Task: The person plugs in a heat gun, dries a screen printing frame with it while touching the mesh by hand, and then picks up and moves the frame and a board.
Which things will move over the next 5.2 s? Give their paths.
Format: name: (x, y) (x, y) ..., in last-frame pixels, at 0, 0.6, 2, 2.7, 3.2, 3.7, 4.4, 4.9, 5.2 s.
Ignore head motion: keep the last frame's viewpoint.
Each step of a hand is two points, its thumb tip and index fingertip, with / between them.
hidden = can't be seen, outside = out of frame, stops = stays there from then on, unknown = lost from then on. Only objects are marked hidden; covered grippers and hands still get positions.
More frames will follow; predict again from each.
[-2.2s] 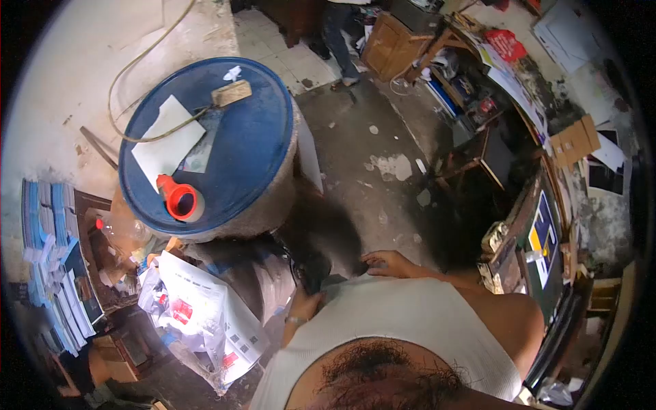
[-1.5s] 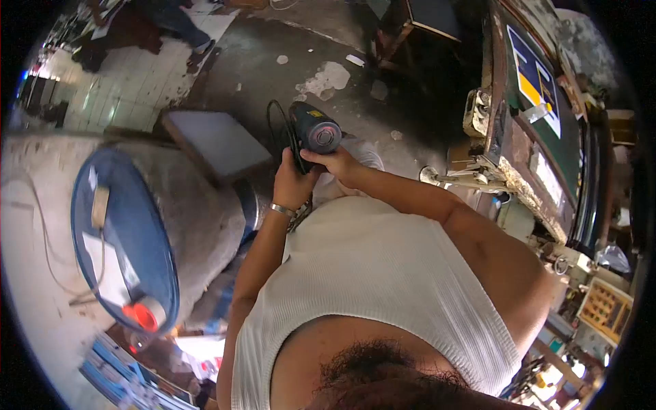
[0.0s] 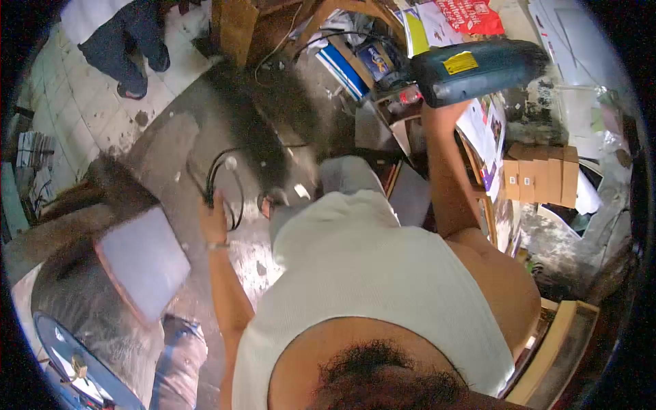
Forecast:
blue corded heat gun: (476, 71) hidden (533, 111) (443, 129) (431, 136) (428, 148) (280, 85) hidden hidden
left hand: (217, 195)/(217, 198) (219, 212)/(223, 209) (331, 232)/(325, 209) (430, 175)/(420, 175) (425, 177)/(414, 170) (425, 184)/(430, 173) (287, 195)/(254, 187) (164, 296)/(151, 295) (85, 322)/(86, 332)

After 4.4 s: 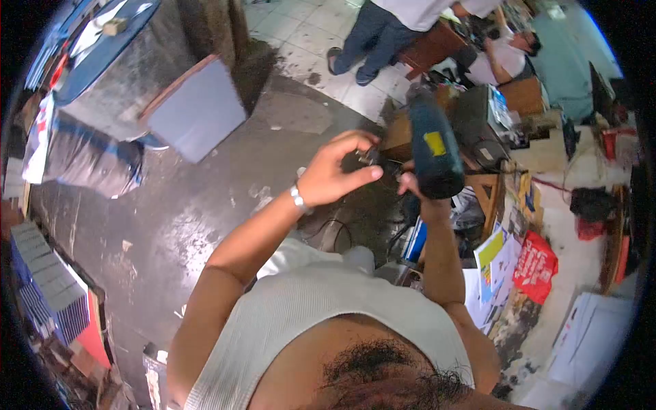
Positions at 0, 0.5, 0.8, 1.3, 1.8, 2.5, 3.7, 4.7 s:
blue corded heat gun: (434, 143) outside outside outside outside stops
beige extension socket block: (115, 27) (115, 27) (115, 27) (114, 29) (118, 25) (122, 25) (125, 24) (131, 19)
left hand: (375, 175)/(370, 149) (217, 109)/(209, 99) (172, 32)/(158, 33) (113, 30)/(105, 43) (126, 20)/(119, 31) (130, 16)/(120, 30) stops
right hand: (407, 177)/(409, 165) outside outside outside outside outside outside outside

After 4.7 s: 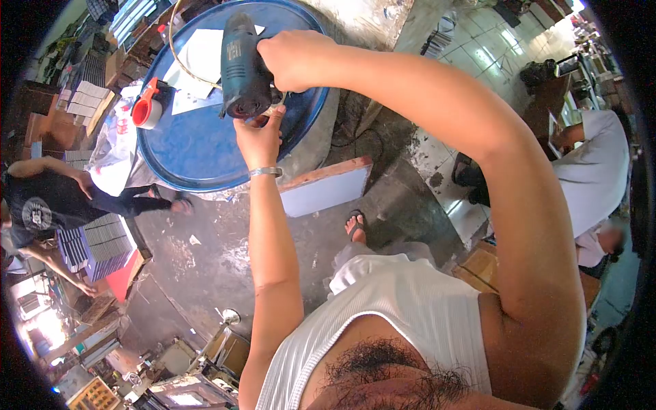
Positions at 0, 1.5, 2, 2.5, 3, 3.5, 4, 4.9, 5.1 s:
blue corded heat gun: (243, 68) (241, 71) (278, 50) (437, 108) (440, 146) (435, 164) (420, 197) (393, 198) (399, 196)
beige extension socket block: (275, 105) (271, 100) (257, 94) (264, 88) stops
left hand: (284, 107)/(257, 113) (283, 108)/(258, 110) (285, 102)/(253, 111) (280, 103)/(239, 102) unknown
right hand: (288, 75)/(280, 60) (283, 73)/(281, 67) (307, 72)/(303, 44) (463, 140)/(469, 106) (441, 179)/(465, 151) (440, 196)/(463, 168) (440, 220)/(445, 195) (442, 273)/(448, 264) (444, 272)/(449, 267)

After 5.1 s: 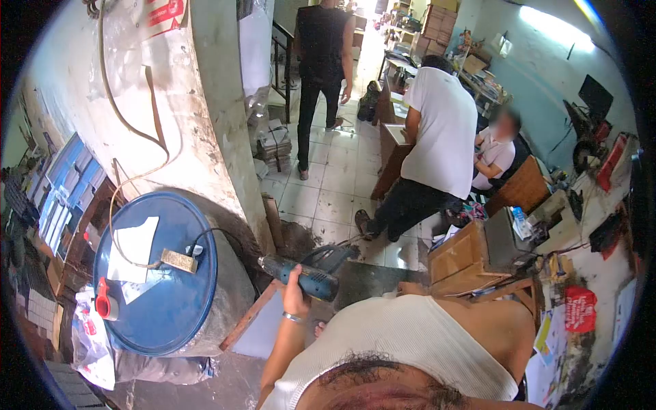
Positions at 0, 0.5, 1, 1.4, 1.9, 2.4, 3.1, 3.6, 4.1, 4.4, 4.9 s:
blue corded heat gun: (300, 277) (307, 274) (305, 279) (307, 277) (327, 280) (346, 282) (362, 285) (362, 271) (360, 249) (359, 230) (374, 254)
left hand: (297, 266)/(297, 266) (307, 264)/(306, 263) (303, 268)/(303, 268) (305, 265)/(307, 267) (336, 275)/(324, 273) (355, 275)/(341, 280) (369, 278)/(355, 285) (403, 375)/(398, 374) outside outside outside
right hand: (396, 297)/(398, 291) (399, 294)/(405, 291) (390, 298)/(393, 293) (394, 301)/(393, 295) (369, 285)/(356, 267) (370, 286)/(361, 277) (379, 290)/(370, 282) (375, 287)/(372, 276) (371, 261)/(369, 250) (346, 266)/(342, 259) (363, 281)/(360, 274)

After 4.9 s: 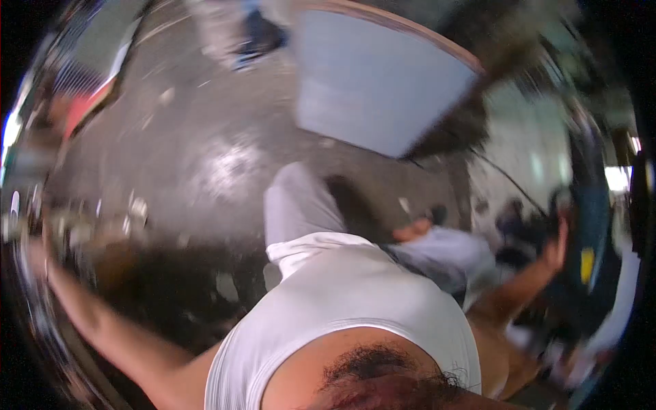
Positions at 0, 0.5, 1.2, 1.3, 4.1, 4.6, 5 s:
blue corded heat gun: (588, 225) (497, 230) (477, 240) (493, 233) hidden (394, 240) (417, 209)
left hand: (43, 209)/(25, 211) (40, 213)/(24, 222) (39, 221)/(24, 232) (40, 219)/(25, 229) unknown
right hand: (526, 225)/(538, 214) (482, 251)/(495, 239) (487, 264)/(499, 252) (497, 267)/(509, 255) unknown

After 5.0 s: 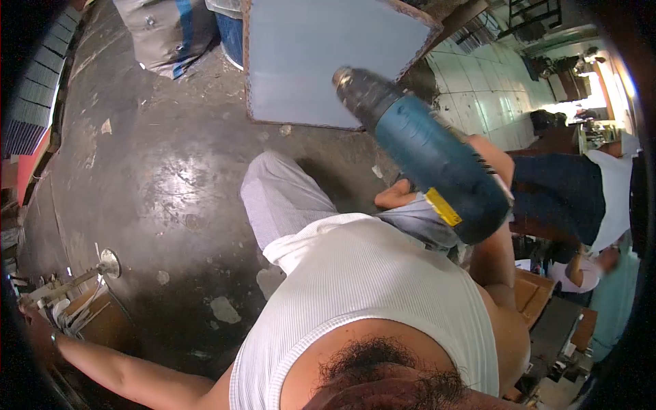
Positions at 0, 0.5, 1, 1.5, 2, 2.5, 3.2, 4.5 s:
blue corded heat gun: (430, 156) (425, 144) (368, 191) (421, 188) (512, 147) (411, 180) (413, 174) (467, 155)
right hand: (432, 175)/(443, 150) (425, 166)/(436, 136) (388, 209)/(392, 177) (430, 209)/(440, 180) (500, 175)/(516, 161) (426, 202)/(435, 170) (430, 189)/(440, 159) (467, 195)/(476, 160)

